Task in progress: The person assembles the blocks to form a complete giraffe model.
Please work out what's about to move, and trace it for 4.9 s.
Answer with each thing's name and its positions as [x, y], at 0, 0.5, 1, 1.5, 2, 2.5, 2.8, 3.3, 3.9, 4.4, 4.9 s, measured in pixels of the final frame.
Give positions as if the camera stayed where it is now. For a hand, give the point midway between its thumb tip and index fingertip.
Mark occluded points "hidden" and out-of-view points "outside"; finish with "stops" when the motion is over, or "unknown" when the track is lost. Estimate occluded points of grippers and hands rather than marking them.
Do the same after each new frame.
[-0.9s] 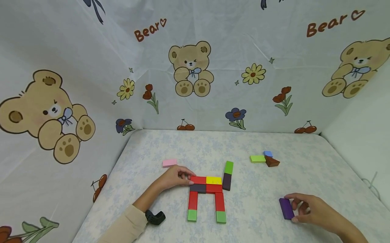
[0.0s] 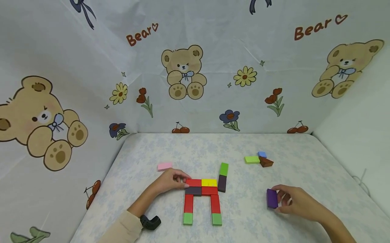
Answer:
purple rectangular block: [272, 198] [253, 178] [240, 160] [232, 153] [229, 156] [228, 157] stops
right hand: [276, 201] [257, 180] [243, 163] [236, 155] [232, 158] [232, 156] [230, 156] [229, 157] [235, 153] [251, 147] [253, 156]

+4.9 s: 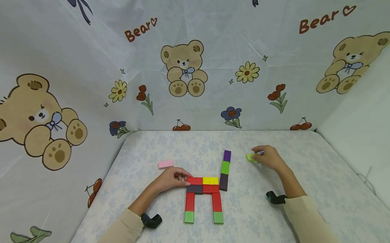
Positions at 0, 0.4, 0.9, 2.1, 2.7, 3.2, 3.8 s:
lime green rectangular block: [252, 157] [251, 157] [249, 160] [243, 150] [236, 146] [235, 146] [230, 145]
right hand: [255, 154] [251, 160] [251, 156] [246, 150] [240, 145] [243, 146] [235, 144]

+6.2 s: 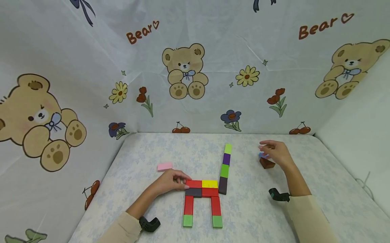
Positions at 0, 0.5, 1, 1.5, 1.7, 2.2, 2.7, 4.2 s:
small blue block: [262, 155] [262, 155] [263, 156] [264, 155] [264, 155] [263, 151] [248, 149] [232, 142]
right hand: [264, 145] [270, 151] [270, 156] [270, 156] [270, 156] [268, 152] [254, 150] [237, 142]

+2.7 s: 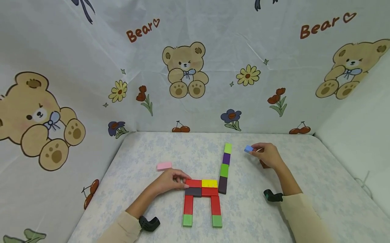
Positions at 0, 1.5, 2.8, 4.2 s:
small blue block: [249, 149] [232, 142] [228, 141] [228, 141]
right hand: [254, 150] [238, 141] [240, 137] [267, 160]

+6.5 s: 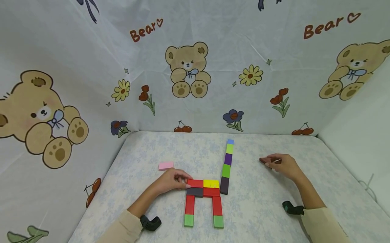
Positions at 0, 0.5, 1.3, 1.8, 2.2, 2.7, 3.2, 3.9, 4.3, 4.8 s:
brown angular block: [266, 161] [266, 161] [248, 147] [242, 144] stops
right hand: [270, 161] [270, 162] [252, 148] [246, 145] [244, 144] [243, 143] [244, 143] [243, 142] [244, 142] [249, 143]

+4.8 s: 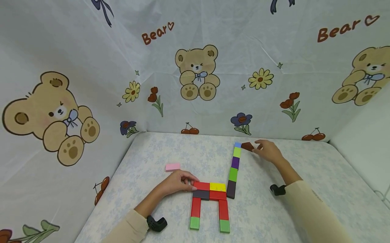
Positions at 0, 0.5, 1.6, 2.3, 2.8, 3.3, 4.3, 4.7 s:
pink rectangular block: [173, 167] [173, 167] [173, 167] [173, 167] [173, 167] [173, 167] [180, 179] [183, 183]
left hand: [200, 187] [200, 187] [200, 187] [190, 173] [178, 167] [177, 168] [184, 181] [187, 186]
right hand: [257, 147] [258, 159] [237, 188] stops

